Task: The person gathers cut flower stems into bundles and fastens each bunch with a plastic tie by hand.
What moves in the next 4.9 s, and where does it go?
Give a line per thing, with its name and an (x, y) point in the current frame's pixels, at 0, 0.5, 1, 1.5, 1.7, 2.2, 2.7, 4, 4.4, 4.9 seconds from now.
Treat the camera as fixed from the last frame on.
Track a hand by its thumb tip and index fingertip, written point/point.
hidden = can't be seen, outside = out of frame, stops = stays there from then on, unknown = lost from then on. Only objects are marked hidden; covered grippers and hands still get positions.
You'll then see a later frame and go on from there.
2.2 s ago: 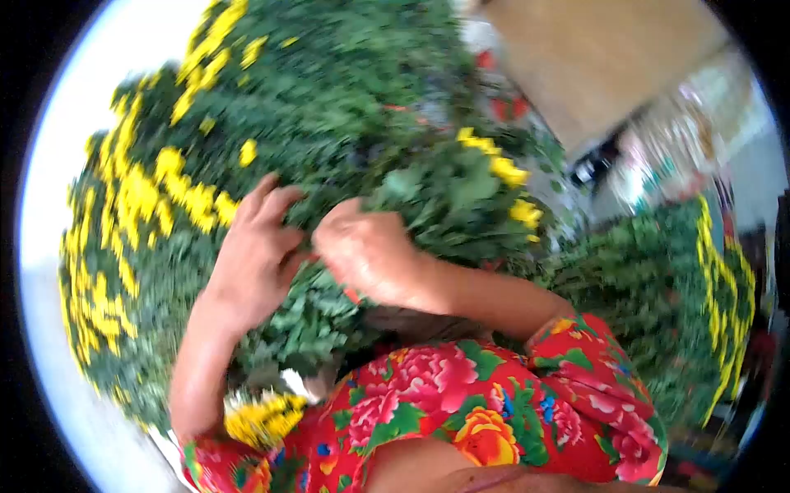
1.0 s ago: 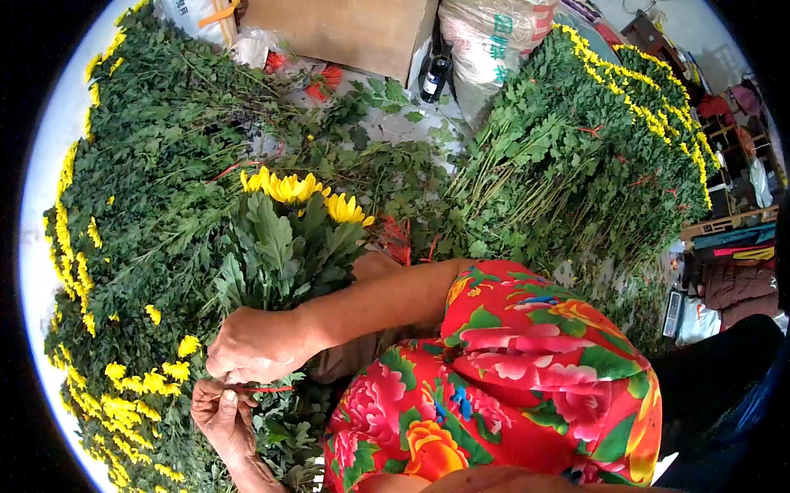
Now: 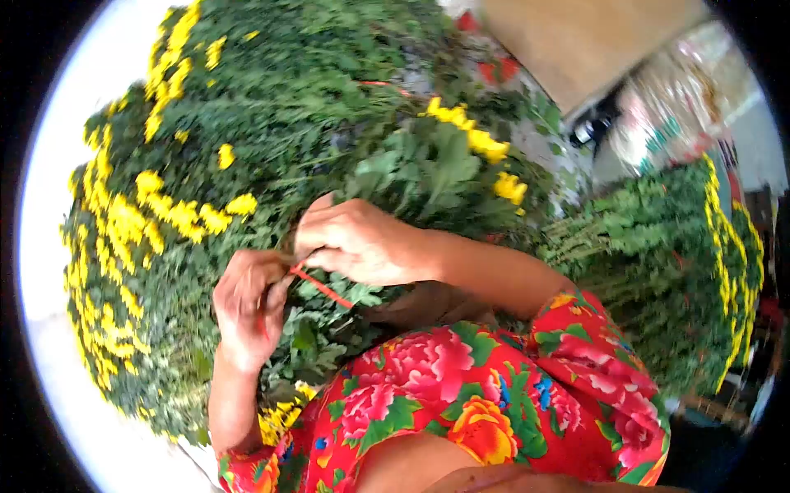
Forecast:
bunch of yellow chrysanthemums: (385, 228) (318, 278) (297, 266) (282, 267) (280, 274) (287, 268) (296, 271) (690, 227) (685, 260) (675, 257)
red plastic tie: (311, 280) (301, 290) (290, 267) (292, 260) (285, 257) (284, 265) (293, 256) (711, 181) hidden hidden
left hand: (286, 277)/(280, 275) (284, 269)/(281, 272) (256, 228)/(268, 250) (289, 267)/(291, 256) (296, 266)/(293, 261) (287, 269)/(276, 272) (272, 255)/(264, 253) (557, 171)/(557, 72) (207, 149)/(210, 138) (233, 230)/(225, 193)
right hand: (314, 262)/(313, 255) (329, 318)/(322, 315) (329, 286)/(330, 275) (308, 252)/(305, 247) (291, 258)/(280, 246) (305, 265)/(296, 256) (293, 242)/(281, 236) (712, 214)/(693, 165) (706, 239)/(712, 259) (617, 161)/(618, 150)

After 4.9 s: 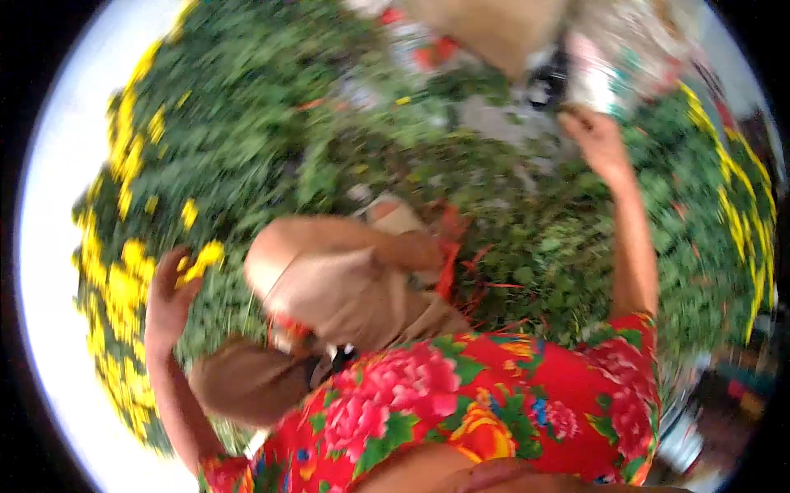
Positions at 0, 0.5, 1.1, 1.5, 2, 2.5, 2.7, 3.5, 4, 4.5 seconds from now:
bunch of yellow chrysanthemums: hidden (129, 363) (129, 363) (215, 156) (208, 170) (245, 168) (252, 158) (229, 158) (235, 149) (231, 152)
left hand: (193, 280)/(183, 250) (221, 350)/(212, 329) (231, 345)/(229, 326) (231, 301)/(237, 285) (224, 199)/(222, 197) (259, 183)/(271, 185) (246, 190)/(251, 186) (241, 171)/(248, 171) (257, 173)/(265, 171) (265, 176)/(267, 161)
right hand: (563, 120)/(564, 108) (198, 433)/(130, 425) (140, 208)/(100, 204) (277, 155)/(263, 125) (282, 160)/(280, 143) (292, 176)/(294, 145) (300, 158)/(304, 140) (282, 150)/(280, 136) (272, 145)/(270, 131) (270, 144)/(265, 134)

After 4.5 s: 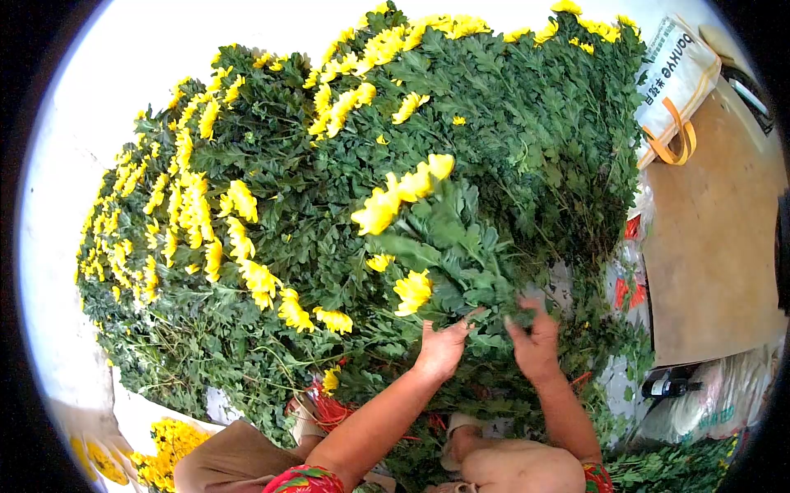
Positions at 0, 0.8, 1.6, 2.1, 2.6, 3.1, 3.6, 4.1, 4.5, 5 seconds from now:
bunch of yellow chrysanthemums: (467, 271) (449, 287) (386, 345) (386, 320) (381, 344) (373, 316) (380, 330) (488, 361) (458, 362) (435, 360)
left hand: (468, 329)/(478, 310) (413, 279)/(427, 269) (372, 347)/(391, 322) (392, 338)/(412, 333) (365, 355)/(387, 336) (360, 322)/(384, 310) (393, 348)/(415, 339) (456, 411)/(479, 387) (436, 406)/(459, 376) (428, 415)/(455, 391)
right hand: (512, 319)/(517, 301) (495, 342)/(495, 314) (480, 293)/(493, 276) (478, 336)/(472, 318) (442, 328)/(449, 309) (490, 336)/(478, 314) (442, 376)/(420, 357) (542, 341)/(544, 328) (544, 344)/(549, 327) (547, 321)/(552, 291)

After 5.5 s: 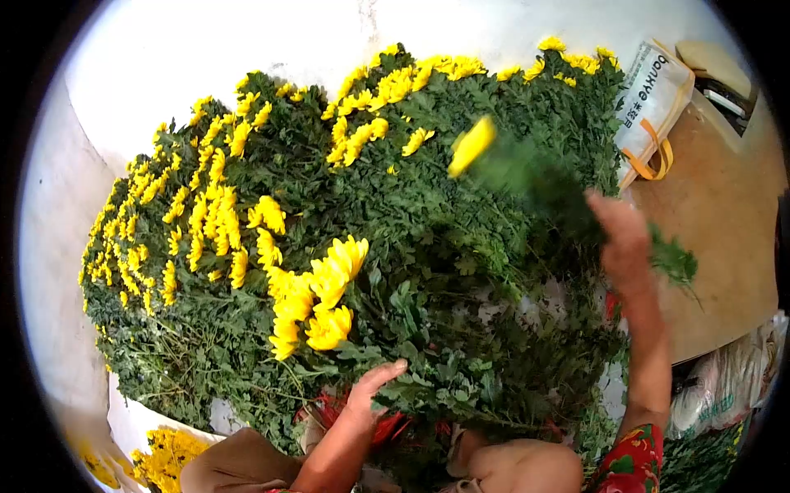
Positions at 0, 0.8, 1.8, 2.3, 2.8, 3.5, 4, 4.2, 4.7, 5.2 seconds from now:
bunch of yellow chrysanthemums: (413, 351) (425, 319) (388, 324) (379, 325) (375, 327) (376, 306) (360, 319) (362, 320) (358, 317) (369, 322)
left hand: (395, 362)/(416, 359) (426, 346)/(439, 343) (380, 338)/(402, 337) (364, 337)/(384, 332) (355, 327)/(372, 321) (360, 324)/(373, 319) (359, 324)/(378, 319) (357, 325)/(375, 320) (341, 334)/(359, 325) (345, 348)/(362, 325)
right hand: (612, 223)/(593, 196) (499, 206)/(514, 174) (475, 229)/(480, 216) (429, 242)/(426, 229) (411, 270)/(406, 251) (436, 269)/(426, 252) (469, 230)/(474, 202) (498, 139)/(510, 122) (442, 351)/(427, 312) (429, 361)/(420, 320)

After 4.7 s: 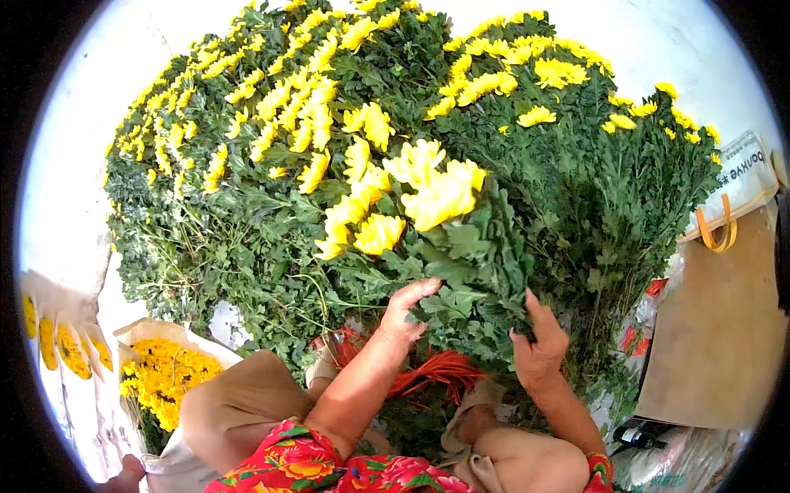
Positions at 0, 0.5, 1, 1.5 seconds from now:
bunch of yellow chrysanthemums: (451, 271) (459, 279) (470, 276) (463, 281)
left hand: (425, 282)/(446, 279) (425, 300)/(447, 279) (427, 292)/(449, 286) (431, 292)/(453, 289)
right hand: (519, 332)/(528, 291) (503, 338)/(517, 296) (533, 309)/(542, 281) (526, 299)/(541, 256)

